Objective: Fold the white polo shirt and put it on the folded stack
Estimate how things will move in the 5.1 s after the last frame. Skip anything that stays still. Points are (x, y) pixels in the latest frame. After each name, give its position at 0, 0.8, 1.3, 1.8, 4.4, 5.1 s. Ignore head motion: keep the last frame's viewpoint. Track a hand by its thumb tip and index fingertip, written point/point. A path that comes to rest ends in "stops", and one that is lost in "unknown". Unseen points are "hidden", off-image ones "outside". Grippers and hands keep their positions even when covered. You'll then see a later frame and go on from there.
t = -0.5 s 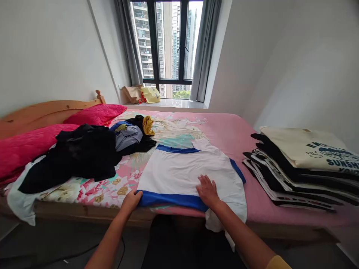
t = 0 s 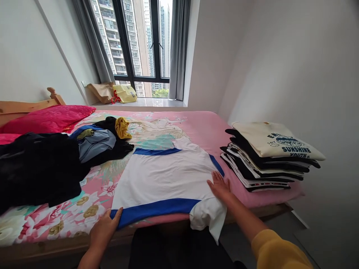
white polo shirt with blue trim: (169, 179) (172, 181) (173, 180) (172, 179) (175, 184) (175, 197)
left hand: (120, 212)/(116, 213) (117, 210)/(113, 201) (128, 196)/(125, 188) (142, 177)/(142, 173) (118, 224)/(113, 232) (106, 248)/(101, 258)
right hand: (208, 180)/(212, 173) (211, 188)/(211, 181) (201, 184)/(202, 177) (190, 181)/(190, 173) (223, 228)/(218, 228) (239, 241)/(233, 244)

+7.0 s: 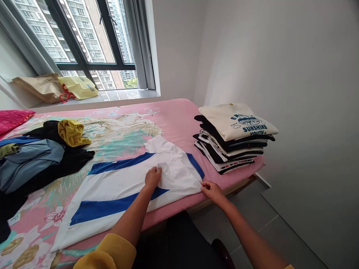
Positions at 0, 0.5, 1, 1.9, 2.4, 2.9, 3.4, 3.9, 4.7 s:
white polo shirt with blue trim: (140, 185) (141, 184) (140, 182) (145, 179) (144, 184) (142, 186) (141, 186) (142, 186) (144, 185)
left hand: (160, 167)/(161, 172) (163, 168)/(161, 164) (172, 164)/(165, 163) (157, 183)/(162, 181) (74, 229)/(71, 219) (76, 223)/(72, 228) (87, 221)/(95, 212) (112, 214)/(106, 202) (100, 170)/(104, 164)
right hand: (202, 188)/(200, 186) (202, 190)/(202, 191) (202, 188)/(202, 190) (202, 186)/(201, 184) (177, 194)/(175, 186) (176, 194)/(174, 185) (174, 192)/(172, 185) (170, 189)/(170, 180) (163, 175)/(163, 167)

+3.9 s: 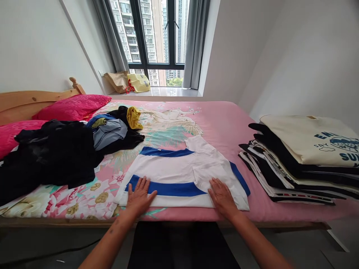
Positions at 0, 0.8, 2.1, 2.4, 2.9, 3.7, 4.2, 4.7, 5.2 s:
white polo shirt with blue trim: (182, 176) (182, 176) (180, 176) (179, 176) (177, 174) (182, 184) (182, 182) (180, 179) (179, 177)
left hand: (156, 190)/(152, 178) (148, 150)/(151, 147) (147, 150)/(147, 146) (147, 151)/(149, 149) (143, 148)/(146, 148) (135, 176)/(140, 175) (143, 170)/(148, 167) (212, 183)/(213, 175) (213, 168)/(216, 170)
right hand: (209, 189)/(209, 180) (202, 172)/(202, 165) (196, 143)/(198, 141) (196, 142)/(198, 141) (201, 138)/(203, 137) (217, 189)/(212, 185) (222, 194)/(215, 192) (218, 178)/(216, 175) (209, 171)/(206, 163)

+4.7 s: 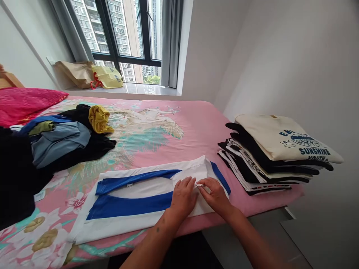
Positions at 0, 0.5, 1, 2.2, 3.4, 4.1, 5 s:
white polo shirt with blue trim: (160, 194) (159, 192) (163, 192) (159, 191) (163, 190) (165, 188) (162, 191)
left hand: (195, 193)/(196, 182) (196, 177)/(199, 177) (204, 199)/(205, 187) (199, 177)/(194, 165) (203, 206)/(201, 188) (197, 169)/(197, 168) (210, 193)/(210, 184)
right hand: (201, 187)/(199, 184) (192, 177)/(188, 168) (202, 165)/(198, 162) (206, 157)/(204, 155) unknown

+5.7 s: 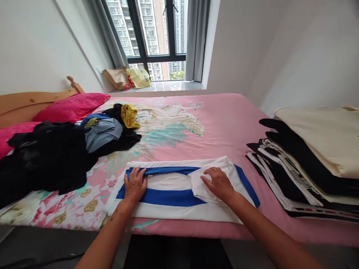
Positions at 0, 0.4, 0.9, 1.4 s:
left hand: (145, 178)/(146, 169) (130, 179)/(125, 179) (126, 176)/(128, 172) (154, 174)/(151, 165)
right hand: (203, 177)/(205, 174) (191, 188)/(193, 187) (191, 181)/(192, 186) (186, 182)/(190, 169)

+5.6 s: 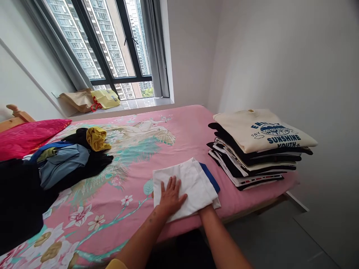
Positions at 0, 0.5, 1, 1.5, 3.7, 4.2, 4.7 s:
white polo shirt with blue trim: (186, 188) (185, 189) (186, 188) (182, 190) (185, 213) (172, 192) (172, 199)
left hand: (185, 194)/(180, 179) (164, 181)/(161, 173) (183, 185)/(178, 173) (165, 186)/(165, 179) (166, 255)/(178, 237) (162, 226)/(166, 221) (160, 230)/(162, 226)

